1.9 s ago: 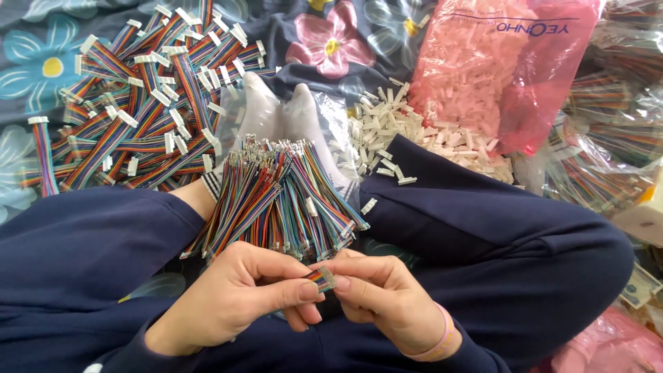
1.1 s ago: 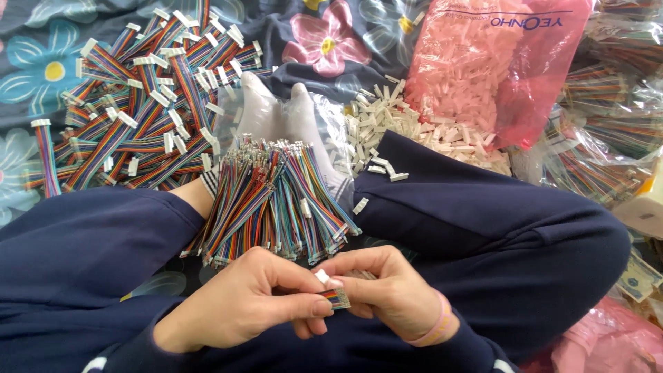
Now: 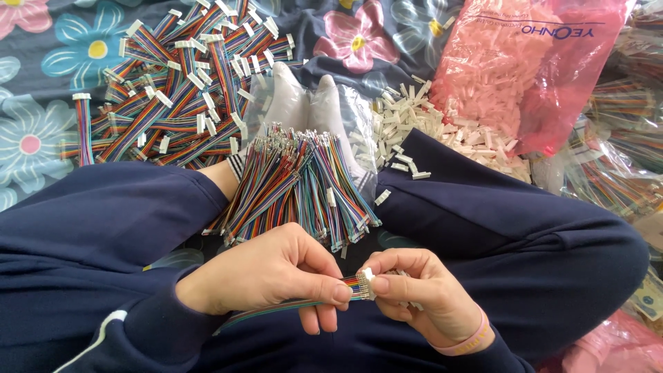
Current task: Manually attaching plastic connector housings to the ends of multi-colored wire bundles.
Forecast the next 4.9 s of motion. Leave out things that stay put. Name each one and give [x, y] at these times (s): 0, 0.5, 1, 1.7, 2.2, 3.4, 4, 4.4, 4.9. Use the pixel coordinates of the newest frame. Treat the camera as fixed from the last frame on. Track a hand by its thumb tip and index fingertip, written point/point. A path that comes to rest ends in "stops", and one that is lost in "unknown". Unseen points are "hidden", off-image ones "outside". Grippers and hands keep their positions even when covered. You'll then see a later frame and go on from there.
rainbow ribbon wire bundle: [295, 303] [343, 285] [339, 280] [333, 280] [336, 280] [309, 258] [320, 248] [318, 246] hidden
white plastic connector housing: [366, 276] [361, 276] [354, 276] [350, 277] [349, 277] [353, 256] [366, 241] [361, 236] hidden
handful of white connector housings: [410, 295] [404, 279] [396, 280] [388, 281] [389, 285] [394, 271] [407, 257] [401, 252] hidden
left hand: [342, 297]/[340, 313] [338, 299]/[333, 315] [335, 297]/[327, 310] [331, 293]/[323, 309] [324, 290]/[313, 313] [334, 267]/[325, 264] [342, 261]/[329, 260] [344, 254]/[338, 255] [299, 168]/[305, 167]
right hand: [378, 285]/[370, 277] [374, 284]/[361, 279] [365, 286]/[356, 280] [355, 285]/[348, 279] [353, 287]/[348, 280] [362, 264]/[356, 253] [376, 247]/[367, 236] [371, 244]/[360, 233] [597, 191]/[557, 194]

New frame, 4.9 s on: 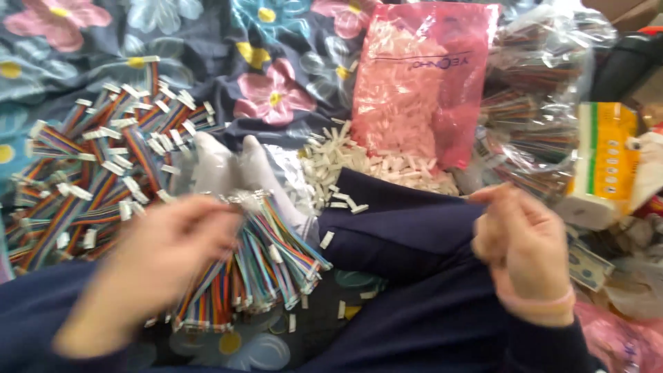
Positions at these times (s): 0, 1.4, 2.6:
left hand: [227, 229]/[236, 225] [310, 261]/[310, 248] [200, 183]/[193, 159]
right hand: [486, 195]/[460, 202] [343, 242]/[335, 262] unknown

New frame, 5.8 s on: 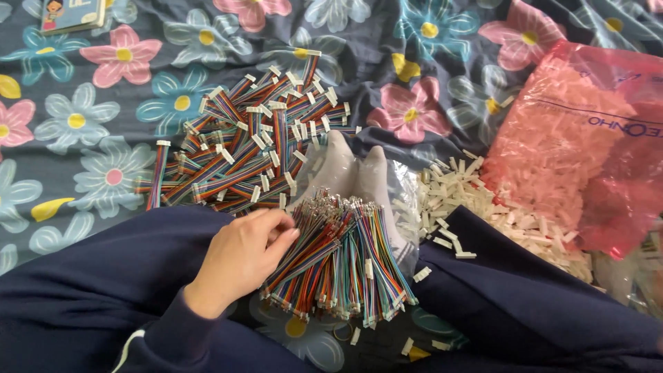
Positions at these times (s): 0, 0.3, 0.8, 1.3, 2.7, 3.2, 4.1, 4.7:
rainbow ribbon wire bundle: hidden hidden hidden hidden [305, 281] [305, 254] [293, 264] [323, 258]
left hand: [294, 235]/[293, 235] [284, 255]/[264, 260] [283, 252]/[278, 243] [284, 247]/[278, 251] [304, 261]/[301, 258] [305, 297]/[321, 307] [309, 299]/[324, 304] [327, 315]/[345, 307]
right hand: [617, 250]/[599, 243] [396, 287]/[391, 284] [365, 288]/[355, 294] [341, 285]/[327, 292] [321, 315]/[298, 311] [330, 314]/[316, 333] [324, 324]/[328, 338] [338, 323]/[337, 330]

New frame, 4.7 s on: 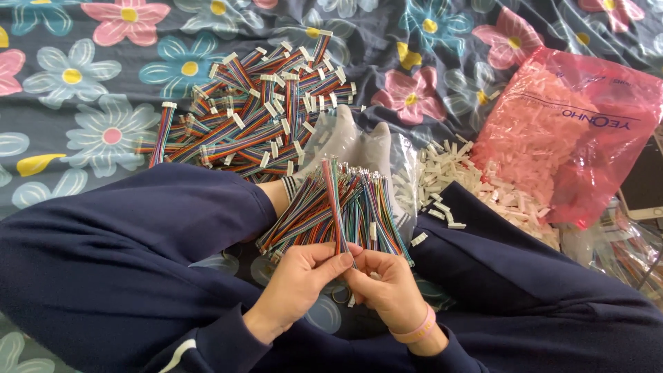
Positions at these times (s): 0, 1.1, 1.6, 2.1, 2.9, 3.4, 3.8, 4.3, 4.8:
rainbow ribbon wire bundle: [338, 212] [333, 288] [321, 289] [320, 297] [319, 297] [321, 293] [321, 293] [317, 302] [317, 288]
left hand: [347, 260]/[361, 255] [366, 264]/[373, 268] [357, 262]/[360, 273] [359, 271]/[361, 280] [357, 270]/[362, 279] [354, 267]/[352, 279] [355, 267]/[353, 281] [351, 274]/[352, 285] [358, 264]/[360, 273]
right hand: [350, 275]/[349, 281] [384, 230]/[386, 265] [367, 250]/[353, 244] [367, 247]/[353, 254] [377, 238]/[366, 262] [376, 241]/[370, 263] [371, 245]/[363, 261] [369, 247]/[350, 258] [373, 245]/[355, 253]

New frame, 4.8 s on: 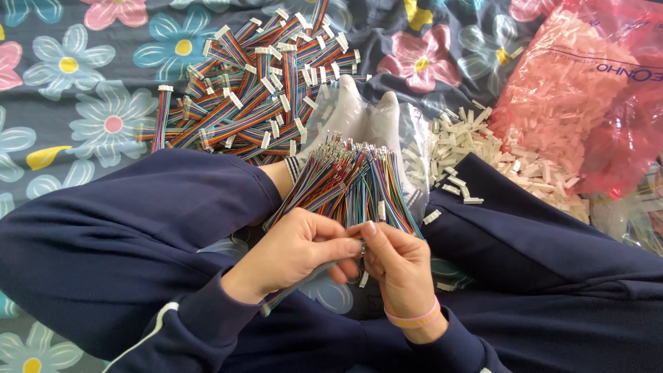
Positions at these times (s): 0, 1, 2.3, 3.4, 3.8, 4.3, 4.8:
rainbow ribbon wire bundle: [314, 275] [353, 219] [370, 192] [336, 240] [366, 209] [371, 217] [369, 221]
handful of white connector housings: hidden hidden hidden hidden [390, 231] [393, 242] [394, 251]
left hand: [354, 249]/[358, 259] [354, 230]/[360, 235] [373, 199]/[380, 206] [375, 221]/[378, 226] [365, 217]/[371, 222] [365, 228]/[370, 236] [369, 230]/[374, 236]
right hand: [372, 229]/[354, 237] [380, 229]/[370, 228] [391, 198]/[387, 192] [388, 196]/[376, 198] [390, 221]/[374, 190] [388, 213]/[375, 200] [376, 228]/[365, 213]

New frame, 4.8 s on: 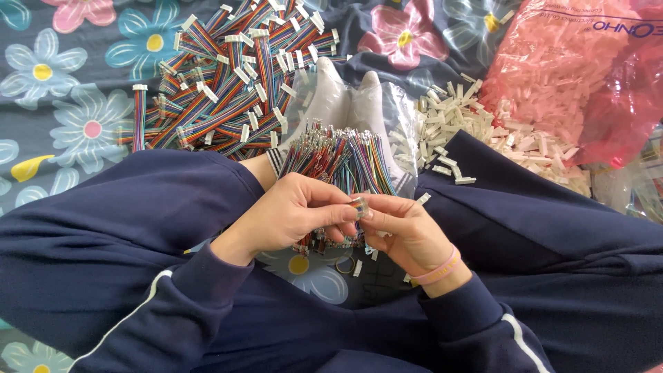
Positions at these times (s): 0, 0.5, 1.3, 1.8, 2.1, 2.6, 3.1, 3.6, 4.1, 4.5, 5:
rainbow ribbon wire bundle: [354, 205] [356, 222] [325, 233] [345, 219] [345, 220] [347, 219] [343, 215] [326, 208] [328, 214] [331, 212] [336, 218]
handful of white connector housings: [383, 233] [410, 237] [406, 239] [400, 218] [398, 218] [399, 217] [393, 218] [400, 215] [394, 217] stops
left hand: [352, 214]/[359, 219] [351, 231]/[356, 237] [350, 233]/[352, 240] [342, 231]/[347, 237] [341, 232]/[345, 238] [342, 233]/[346, 238] [338, 225]/[339, 246] [333, 214]/[332, 229] [339, 228]/[337, 242] [345, 221]/[342, 227] [336, 218]/[340, 235]
right hand: [363, 211]/[353, 198] [380, 221]/[376, 214] [377, 225]/[370, 212] [369, 222]/[365, 213] [367, 222]/[364, 217] [361, 224]/[363, 218] [356, 219]/[357, 212] [363, 212]/[364, 205] [358, 214]/[359, 211] [358, 213]/[359, 208] [354, 218]/[355, 213]

